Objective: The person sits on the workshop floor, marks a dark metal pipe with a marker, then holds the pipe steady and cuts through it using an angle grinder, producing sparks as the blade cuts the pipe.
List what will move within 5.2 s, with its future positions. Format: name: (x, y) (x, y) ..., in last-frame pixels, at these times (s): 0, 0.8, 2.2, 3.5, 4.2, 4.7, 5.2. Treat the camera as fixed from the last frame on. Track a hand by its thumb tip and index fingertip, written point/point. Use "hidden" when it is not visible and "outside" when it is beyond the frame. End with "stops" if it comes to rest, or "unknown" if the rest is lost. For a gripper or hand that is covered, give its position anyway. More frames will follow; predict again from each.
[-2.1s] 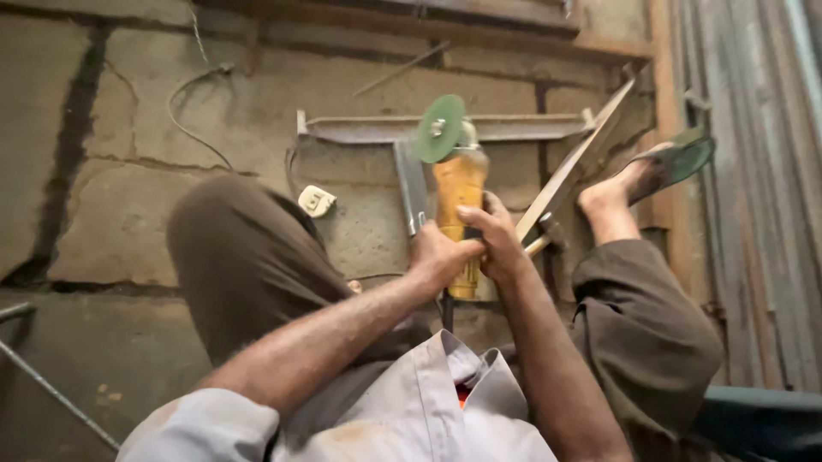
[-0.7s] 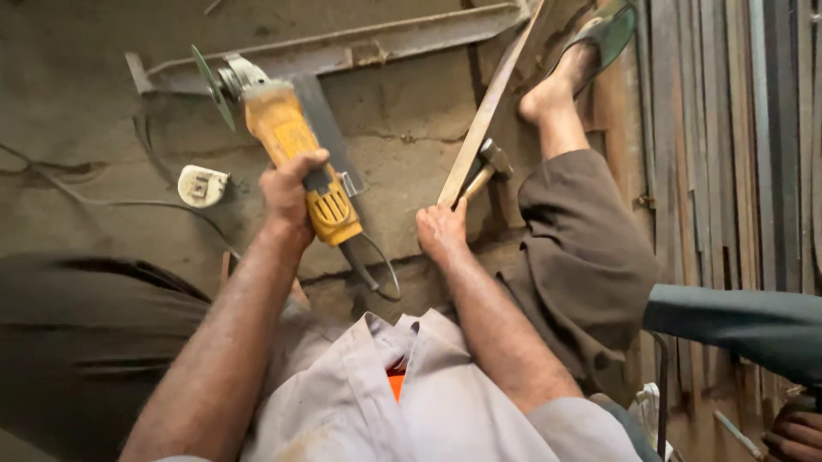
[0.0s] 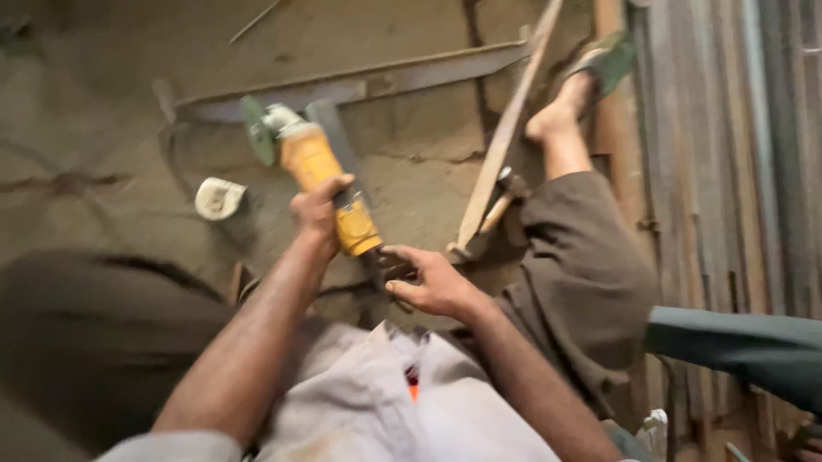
yellow angle grinder: (315, 169) (352, 176) (393, 191) (435, 193) (433, 231) (429, 218) (412, 224)
dark metal pipe: (334, 139) (334, 139) (334, 139) (334, 139) (334, 154) (318, 156) (290, 161)
left hand: (344, 177)/(341, 177) (384, 188)/(375, 188) (421, 222)/(410, 212) (306, 212)/(302, 210) (327, 170)/(309, 171) (334, 154)/(303, 149) (306, 151)/(271, 158)
right hand: (390, 284)/(384, 249) (387, 266)/(389, 222) (388, 201)/(383, 196) (424, 202)/(422, 193) (424, 242)/(428, 226) (419, 233)/(425, 211) (405, 243)/(406, 220)

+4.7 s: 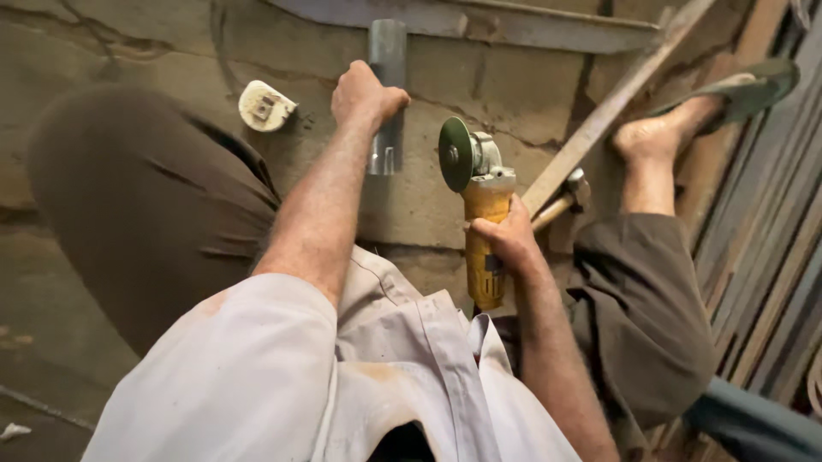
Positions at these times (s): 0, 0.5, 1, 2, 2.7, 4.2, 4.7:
yellow angle grinder: (485, 208) (466, 209) (459, 216) (457, 214) (460, 202) (455, 192) (456, 192)
dark metal pipe: (387, 96) (350, 93) (350, 88) (348, 88) (337, 86) (330, 80) (331, 80)
left hand: (405, 101)/(370, 80) (375, 86)/(331, 79) (379, 84)/(338, 79) (374, 83)/(337, 77) (363, 76)/(326, 75) (364, 71)/(321, 70) (363, 71)/(321, 69)
right hand: (470, 221)/(482, 198) (452, 228)/(459, 201) (449, 234)/(452, 209) (447, 235)/(452, 205) (451, 224)/(455, 196) (448, 217)/(453, 185) (447, 218)/(454, 186)

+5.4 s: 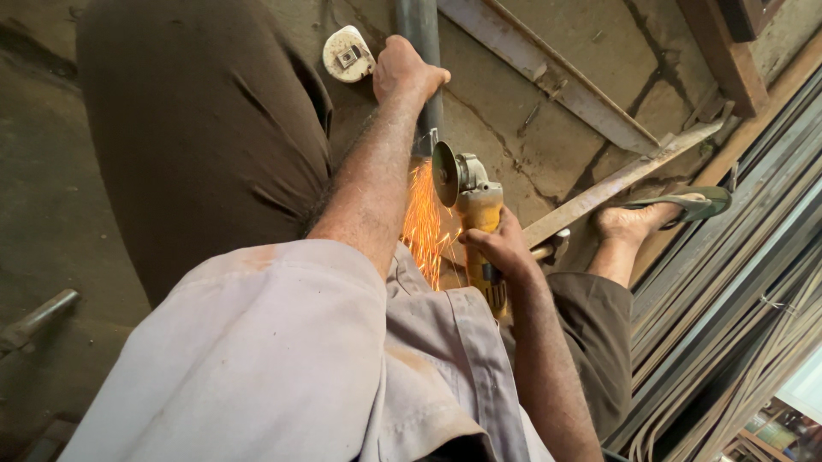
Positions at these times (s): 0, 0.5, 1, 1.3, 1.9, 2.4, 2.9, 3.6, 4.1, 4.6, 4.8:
yellow angle grinder: (479, 214) (481, 211) (481, 204) (482, 201) (481, 195) (482, 191) (481, 190) (481, 188) (480, 188) (486, 220) (483, 217)
right hand: (463, 236)/(475, 210) (466, 231)/(477, 206) (466, 224)/(475, 198) (467, 219)/(477, 194) (465, 215)/(476, 190) (464, 212)/(474, 186) (463, 208)/(475, 180) (463, 206)/(474, 178) (463, 207)/(471, 184) (473, 235)/(481, 212) (469, 235)/(478, 210)

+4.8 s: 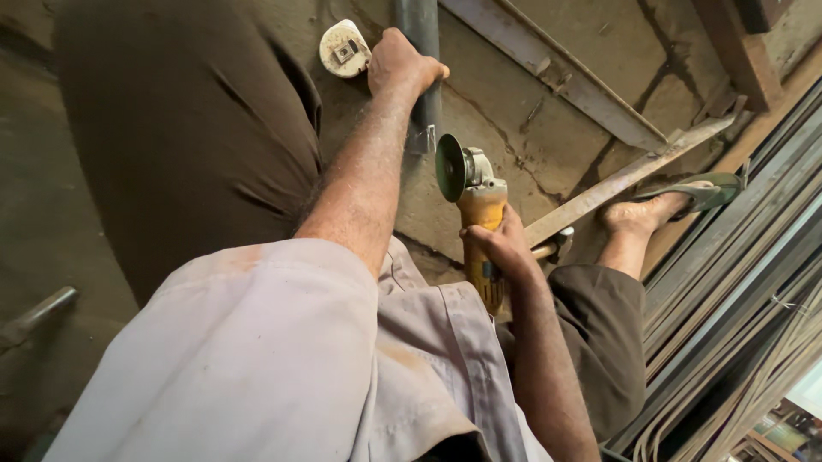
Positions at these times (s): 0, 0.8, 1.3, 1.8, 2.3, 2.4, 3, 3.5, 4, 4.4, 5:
yellow angle grinder: (482, 213) (483, 210) (483, 211) (482, 211) (484, 207) (485, 205) (485, 197) (484, 191) (485, 186) stops
right hand: (467, 231)/(477, 206) (470, 228)/(481, 202) (468, 230)/(479, 204) (469, 229)/(480, 203) (468, 225)/(479, 199) (468, 224)/(480, 197) (467, 215)/(476, 188) (469, 211)/(477, 185) (468, 205)/(477, 178) (468, 204)/(477, 175) (466, 199)/(475, 171)

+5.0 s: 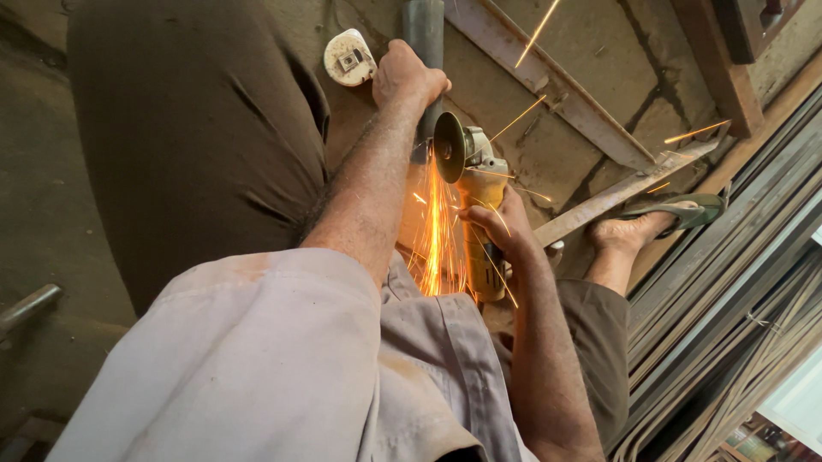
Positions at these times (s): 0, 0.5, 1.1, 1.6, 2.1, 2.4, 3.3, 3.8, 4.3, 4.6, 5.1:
yellow angle grinder: (482, 194) (490, 220) (481, 222) (481, 218) (483, 210) (486, 205) (486, 196) (485, 194) (490, 217) (483, 225) (483, 223)
right hand: (464, 211)/(474, 183) (476, 238)/(487, 213) (468, 239)/(477, 214) (466, 234)/(476, 208) (468, 228)/(479, 201) (467, 223)/(476, 198) (469, 214)/(477, 188) (467, 211)/(475, 186) (477, 234)/(484, 210) (469, 242)/(478, 217) (468, 241)/(477, 214)

